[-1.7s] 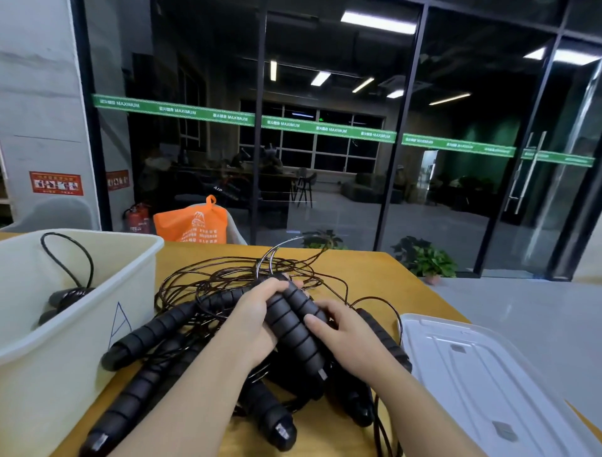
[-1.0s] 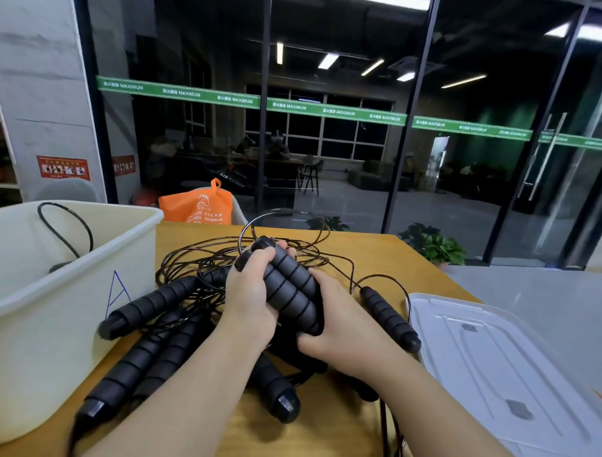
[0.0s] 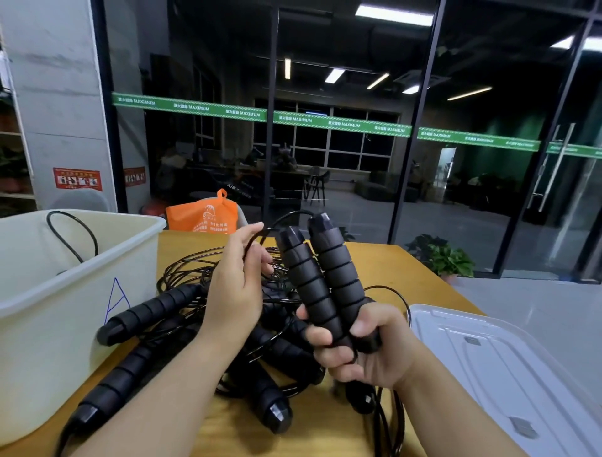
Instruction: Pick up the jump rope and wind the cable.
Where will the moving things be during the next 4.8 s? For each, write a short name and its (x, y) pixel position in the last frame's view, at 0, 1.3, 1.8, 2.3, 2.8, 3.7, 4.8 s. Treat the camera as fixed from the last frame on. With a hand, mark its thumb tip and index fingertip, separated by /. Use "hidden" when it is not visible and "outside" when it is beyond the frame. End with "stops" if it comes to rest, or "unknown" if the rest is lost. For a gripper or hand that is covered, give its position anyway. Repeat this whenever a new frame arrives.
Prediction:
black jump rope with foam handles: (325, 285) (332, 261) (366, 261) (348, 268) (285, 334) (340, 278) (293, 290)
left hand: (258, 241)/(270, 231) (331, 265)/(325, 233) (343, 298)/(359, 280) (303, 303)/(284, 304) (310, 257)/(290, 239) (337, 307)/(320, 319) (341, 300)/(328, 308)
right hand: (341, 335)/(290, 316) (309, 303)/(314, 289) (339, 268)/(333, 281) (334, 312)/(328, 308) (313, 335)/(309, 294) (329, 320)/(342, 307) (314, 302)/(288, 313)

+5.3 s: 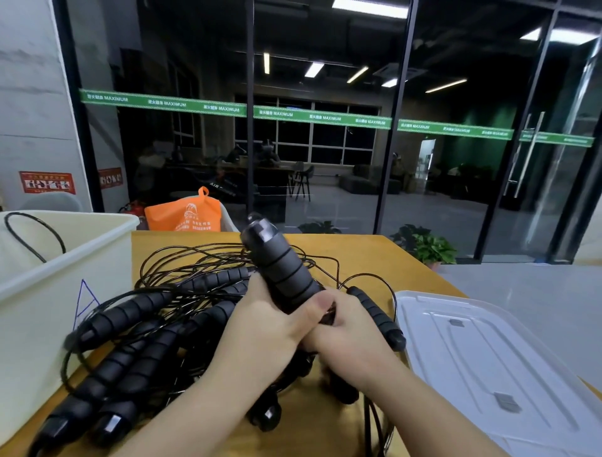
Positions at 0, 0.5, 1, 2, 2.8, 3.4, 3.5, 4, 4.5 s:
black jump rope with foam handles: (287, 276) (313, 272) (287, 268) (330, 256) (326, 264) (309, 288) (306, 288) (281, 271) (311, 273)
left hand: (332, 290)/(299, 279) (306, 285)/(282, 281) (312, 280)/(307, 279) (288, 278)/(279, 275) (296, 277)/(289, 310) (292, 304)/(314, 296) (295, 311)/(305, 311) (304, 275)/(293, 283) (325, 294)/(281, 276)
right hand: (300, 338)/(294, 317) (336, 330)/(282, 313) (324, 304)/(306, 277) (338, 315)/(288, 296) (338, 309)/(288, 299) unknown

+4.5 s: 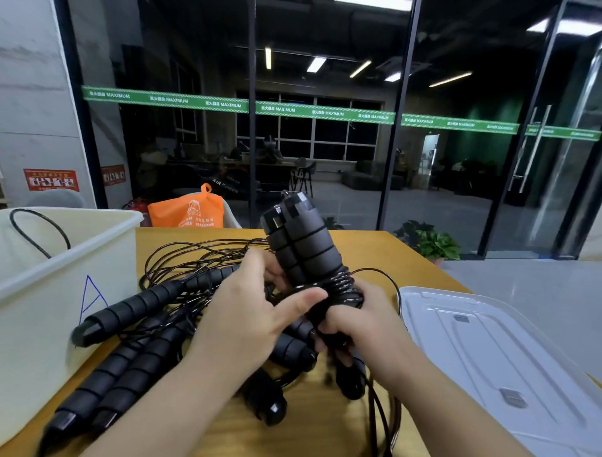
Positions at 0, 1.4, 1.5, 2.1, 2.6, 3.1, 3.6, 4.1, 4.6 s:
black jump rope with foam handles: (315, 269) (291, 277) (293, 277) (314, 273) (301, 270) (301, 273) (309, 273) (296, 268) (288, 273)
left hand: (330, 289)/(286, 271) (316, 273)/(285, 272) (313, 280)/(282, 280) (292, 275)/(296, 260) (299, 280)/(296, 266) (321, 285)/(305, 281) (289, 273)/(272, 268) (286, 253)/(288, 245) (311, 274)/(297, 272)
right hand: (322, 330)/(312, 305) (288, 335)/(297, 284) (294, 342)/(292, 300) (323, 304)/(269, 303) (326, 297)/(305, 259) (295, 323)/(310, 251) (332, 331)/(283, 304) (320, 296)/(302, 261) (265, 335)/(315, 241)

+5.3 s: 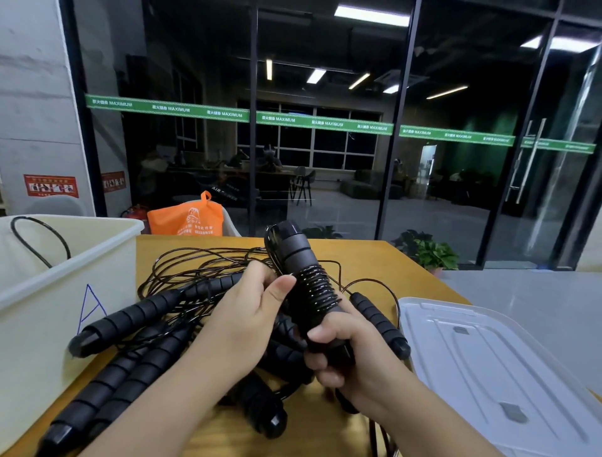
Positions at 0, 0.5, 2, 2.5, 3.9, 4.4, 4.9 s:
black jump rope with foam handles: (309, 292) (317, 285) (309, 286) (349, 266) (326, 280) (329, 281) (323, 286)
left hand: (286, 275)/(278, 290) (283, 280)/(305, 273) (294, 278)/(303, 299) (259, 280)/(262, 276) (308, 279)/(299, 294) (298, 279)/(307, 283) (293, 282)/(304, 287)
right hand: (315, 353)/(291, 298) (329, 308)/(274, 310) (285, 331)/(319, 239) (329, 293)/(352, 240) (307, 314)/(325, 256) (312, 311)/(330, 255) (307, 315)/(326, 254)

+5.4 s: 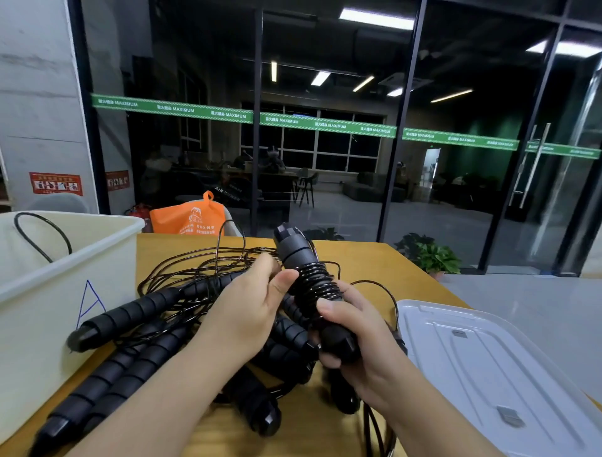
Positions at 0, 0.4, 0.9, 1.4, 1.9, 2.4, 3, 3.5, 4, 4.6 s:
black jump rope with foam handles: (314, 292) (310, 291) (299, 290) (302, 291) (317, 294) (320, 294) (291, 297) (310, 303) (321, 294) (313, 291)
left hand: (294, 269)/(280, 287) (288, 270)/(288, 258) (286, 259)/(280, 257) (311, 277)/(282, 268) (306, 278)/(281, 260) (301, 277)/(307, 275) (314, 275)/(291, 279) (308, 281)/(287, 284) (282, 264)/(272, 270) (294, 259)/(291, 270)
right hand: (314, 319)/(304, 283) (331, 294)/(283, 289) (314, 285)/(302, 265) (280, 341)/(321, 248) (330, 344)/(292, 296) (332, 309)/(276, 299) (261, 358)/(312, 249) (302, 356)/(289, 294) (339, 326)/(288, 312) (339, 314)/(292, 294)

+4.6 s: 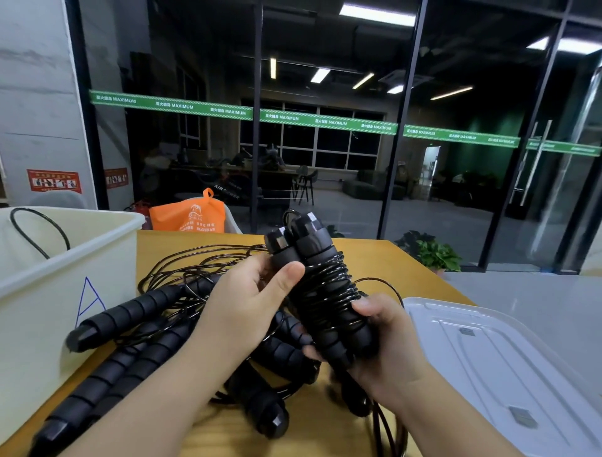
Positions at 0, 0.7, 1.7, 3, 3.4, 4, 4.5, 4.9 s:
black jump rope with foam handles: (322, 287) (306, 290) (322, 291) (318, 290) (302, 308) (302, 314) (306, 319) (310, 326)
left hand: (303, 254)/(298, 267) (304, 260)/(278, 287) (292, 250)/(301, 278) (314, 289)/(328, 277) (321, 279)/(313, 274) (320, 283)/(314, 285) (323, 289)/(318, 295) (331, 298)/(323, 301)
right hand: (350, 312)/(299, 291) (278, 341)/(326, 248) (352, 290)/(295, 284) (307, 307)/(337, 246) (294, 344)/(304, 257) (317, 294)/(314, 268) (376, 276)/(359, 283) (391, 267)/(384, 269)

